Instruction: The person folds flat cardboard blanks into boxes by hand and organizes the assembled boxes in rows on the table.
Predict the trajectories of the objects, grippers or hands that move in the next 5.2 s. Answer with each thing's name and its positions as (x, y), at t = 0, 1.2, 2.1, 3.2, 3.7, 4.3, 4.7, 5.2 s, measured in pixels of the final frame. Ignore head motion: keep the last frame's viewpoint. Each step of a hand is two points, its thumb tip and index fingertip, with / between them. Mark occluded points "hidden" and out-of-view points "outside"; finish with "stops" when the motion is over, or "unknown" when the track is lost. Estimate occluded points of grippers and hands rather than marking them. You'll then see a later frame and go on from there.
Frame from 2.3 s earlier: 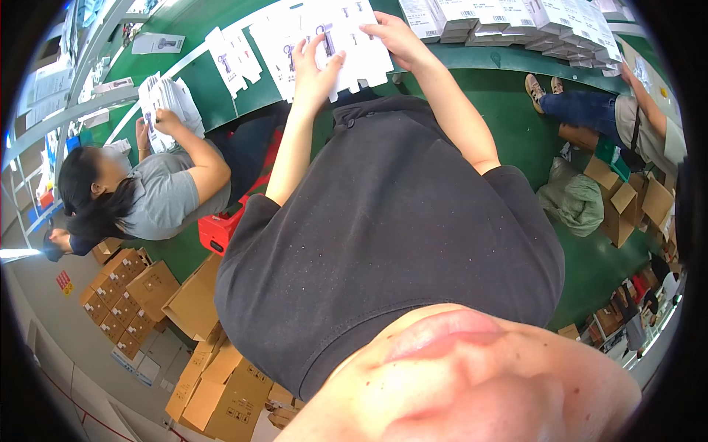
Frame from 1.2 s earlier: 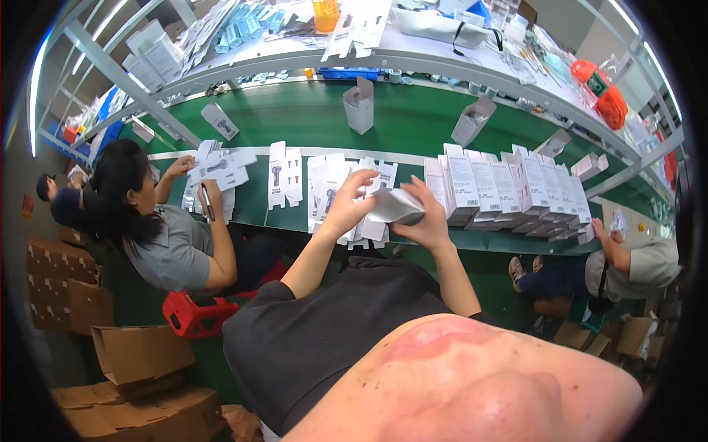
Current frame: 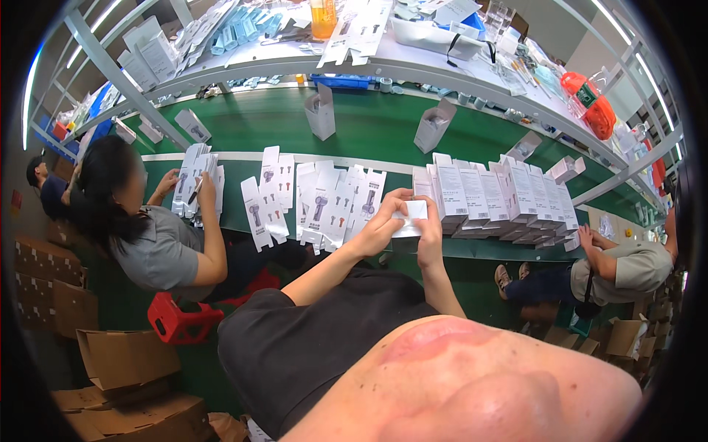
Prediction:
white printed cardboard box: (410, 217) (430, 186) (433, 192) stops
white printed cardboard box: (323, 206) (326, 205) (360, 205) (377, 219) (390, 204) (402, 212) (404, 224) (507, 214)
left hand: (401, 220)/(412, 209) (320, 254)/(331, 229) (337, 219)/(326, 202) (358, 221)/(357, 179) (387, 204)/(392, 176) (398, 223)/(406, 199) (390, 240)/(397, 207) (349, 213)/(349, 199)
right hand: (416, 222)/(415, 197) (417, 217)/(423, 203) (389, 226)/(403, 200) (381, 232)/(397, 190) (399, 214)/(400, 189) (407, 218)/(406, 194) (402, 228)/(415, 198) (491, 209)/(502, 198)

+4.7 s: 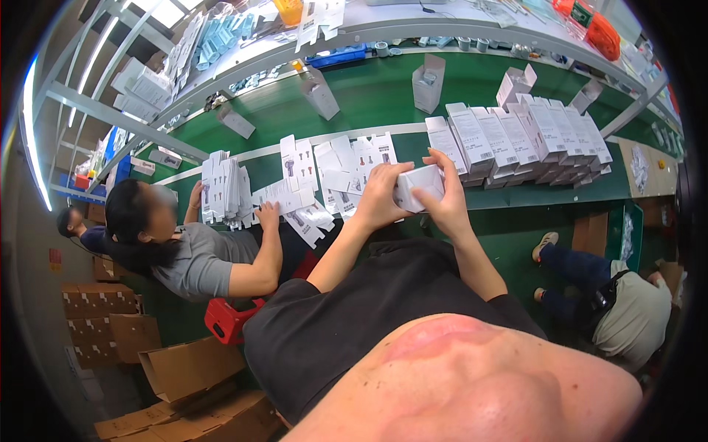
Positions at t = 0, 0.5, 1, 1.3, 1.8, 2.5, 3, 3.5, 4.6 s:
white printed cardboard box: (419, 188) (529, 158) (516, 132) stops
white printed cardboard box: (377, 158) (377, 158) (382, 170) (384, 176) (413, 192) (378, 197) (384, 190) (408, 181) (480, 154)
left hand: (412, 206)/(411, 172) (373, 187)/(370, 173) (385, 198)/(370, 173) (379, 184)/(358, 178) (377, 208)/(380, 197) (367, 213)/(370, 195) (384, 198)/(380, 162) (404, 180)/(404, 152) (389, 188)/(389, 170)
right hand: (417, 193)/(424, 159) (512, 154)/(522, 141) (446, 204)/(447, 194) (411, 224)/(408, 214) (410, 206)/(417, 177) (389, 222)/(378, 174) (400, 208)/(400, 159) (423, 182)/(418, 156) (474, 167)/(483, 151)

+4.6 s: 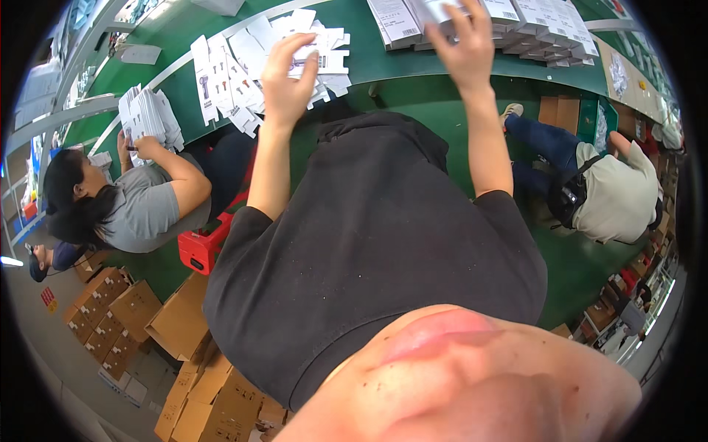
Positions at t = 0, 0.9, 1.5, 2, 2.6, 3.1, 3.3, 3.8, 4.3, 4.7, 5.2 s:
white printed cardboard box: (393, 20) (393, 20) (393, 20) (393, 20) (393, 20) (393, 20) (393, 20) (395, 10) (406, 16) (424, 13) (430, 12)
white printed cardboard box: (440, 11) hidden hidden hidden hidden hidden hidden outside stops
white printed cardboard box: (313, 55) (313, 55) (313, 55) (313, 55) (313, 55) (312, 53) (311, 55) (288, 72) stops
left hand: (320, 59)/(316, 38) (384, 291)/(404, 264) (407, 275)/(435, 255) (434, 270)/(475, 264) (338, 342)/(328, 381) (325, 71)/(312, 54) (323, 72)/(302, 57) (353, 73)/(314, 48) (357, 72)/(318, 46) (357, 73)/(318, 47) (349, 69)/(321, 46)
right hand: (432, 26)/(442, 9) (428, 185)/(456, 104) (448, 173)/(456, 98) (461, 156)/(460, 90) (453, 131)/(446, 79) (350, 62)/(350, 42) (340, 56)/(345, 35) (359, 34)/(378, 18) (383, 33)/(402, 17) (399, 29)/(418, 19) (385, 71)/(398, 52)

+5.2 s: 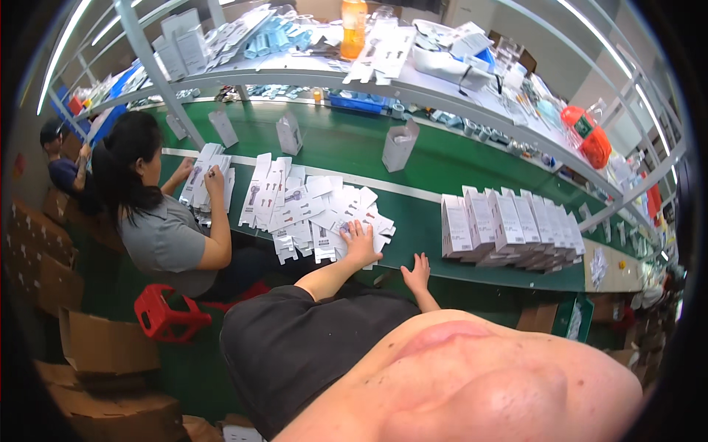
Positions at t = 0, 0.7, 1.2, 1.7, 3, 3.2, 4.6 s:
white printed cardboard box: (337, 233) (416, 232) (423, 248) (424, 239) (411, 240) (417, 242) (438, 225)
white printed cardboard box: hidden hidden hidden (343, 224) (343, 224) (343, 224) (330, 230)
left hand: (377, 254)/(366, 225) (393, 239)/(406, 230) (393, 249)/(397, 241) (411, 245)/(416, 213) (401, 237)/(410, 223) (405, 243)/(416, 227) (320, 258)/(332, 242)
right hand: (402, 267)/(417, 255) (381, 249)/(434, 210) (389, 262)/(432, 229) (416, 251)/(433, 225) (418, 240)/(421, 222) (420, 242)/(420, 225) (422, 255)/(430, 239)

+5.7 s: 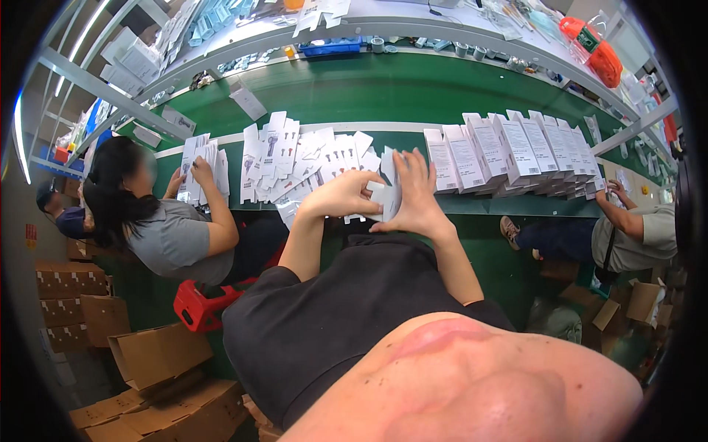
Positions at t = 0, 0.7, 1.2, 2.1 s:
white printed cardboard box: (387, 188) (408, 176) (405, 176) (397, 193)
left hand: (372, 208)/(377, 189) (411, 199)/(403, 150) (397, 171)/(404, 148) (388, 211)/(388, 170)
right hand: (379, 219)/(395, 152) (414, 193)/(424, 153) (417, 177)/(415, 153) (400, 196)/(403, 170)

